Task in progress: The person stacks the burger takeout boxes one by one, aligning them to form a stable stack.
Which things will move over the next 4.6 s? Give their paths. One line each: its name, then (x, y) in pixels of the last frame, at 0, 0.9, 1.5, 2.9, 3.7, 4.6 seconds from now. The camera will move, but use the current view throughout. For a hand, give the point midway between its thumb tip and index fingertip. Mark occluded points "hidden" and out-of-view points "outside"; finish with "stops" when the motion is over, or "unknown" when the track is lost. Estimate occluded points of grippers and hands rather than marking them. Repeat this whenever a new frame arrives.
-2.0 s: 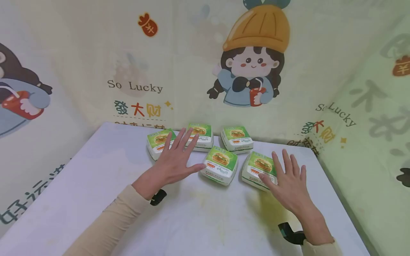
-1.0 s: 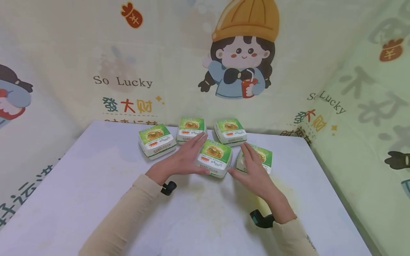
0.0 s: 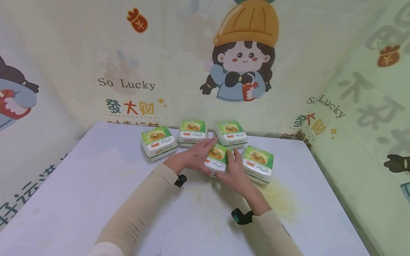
green and white burger box: (216, 160) (215, 162) (208, 163) (187, 171) (190, 176) (187, 176)
left hand: (215, 157) (212, 160) (206, 159) (186, 172) (189, 180) (181, 173)
right hand: (221, 162) (225, 162) (245, 159) (264, 165) (267, 167) (267, 167)

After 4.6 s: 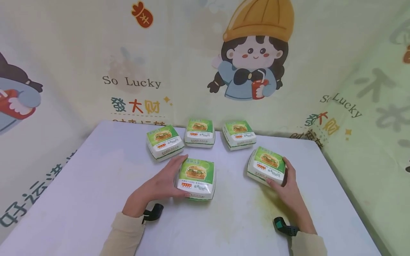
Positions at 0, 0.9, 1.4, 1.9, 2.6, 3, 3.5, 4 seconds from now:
green and white burger box: (196, 179) (198, 183) (198, 183) (199, 183) (198, 183) (198, 183) (196, 186) (198, 197)
green and white burger box: (267, 167) (267, 168) (266, 167) (263, 165) (250, 161) (239, 159) (219, 166) (204, 173)
right hand: (278, 169) (280, 169) (280, 168) (277, 166) (264, 162) (251, 160) (232, 166) (216, 173)

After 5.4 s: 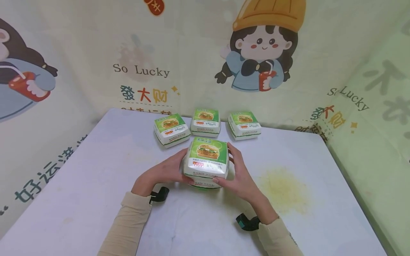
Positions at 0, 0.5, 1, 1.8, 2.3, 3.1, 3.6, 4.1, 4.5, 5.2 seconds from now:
green and white burger box: (172, 130) (172, 130) (172, 130) (172, 130) (172, 130) (171, 130) (168, 125) (174, 120) (180, 120) (189, 120)
left hand: (195, 169) (194, 167) (175, 152) (162, 126) (164, 127) (162, 129) (159, 127) (163, 122) (168, 121) (176, 122)

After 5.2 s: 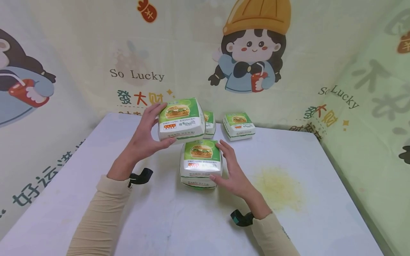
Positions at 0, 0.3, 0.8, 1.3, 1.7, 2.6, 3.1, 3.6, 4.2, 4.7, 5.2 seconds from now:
green and white burger box: (201, 159) (202, 158) (201, 158) (201, 163) (201, 167) (201, 169) stops
green and white burger box: (181, 120) (183, 122) (188, 127) (194, 135) (199, 141) (204, 144) (204, 144) stops
left hand: (169, 122) (171, 124) (176, 129) (182, 136) (187, 141) (192, 143) (191, 146) (191, 147) (192, 148) (190, 141) (189, 143)

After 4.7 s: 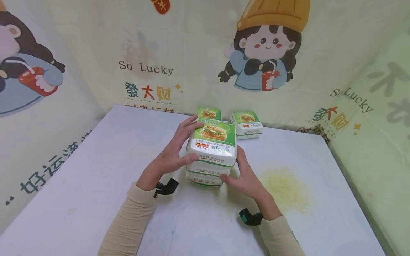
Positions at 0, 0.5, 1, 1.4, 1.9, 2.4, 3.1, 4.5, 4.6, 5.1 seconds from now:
right hand: (224, 160) (224, 160) (231, 155) (243, 147) (251, 137) (256, 128) (260, 123) (251, 127) (251, 127) (249, 121)

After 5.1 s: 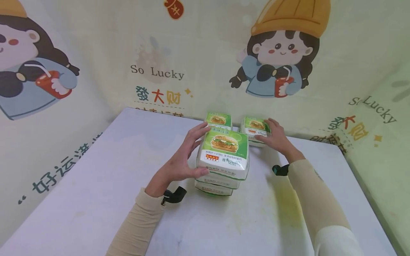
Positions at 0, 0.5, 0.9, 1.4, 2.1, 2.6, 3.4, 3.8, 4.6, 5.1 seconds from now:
green and white burger box: (256, 131) (256, 132) (255, 134) (256, 135) (257, 143) (258, 145) (259, 147) (260, 142) (265, 134) (269, 126)
right hand: (261, 128) (261, 132) (261, 133) (262, 134) (262, 142) (265, 145) (270, 144) (273, 141) (279, 134) (285, 125)

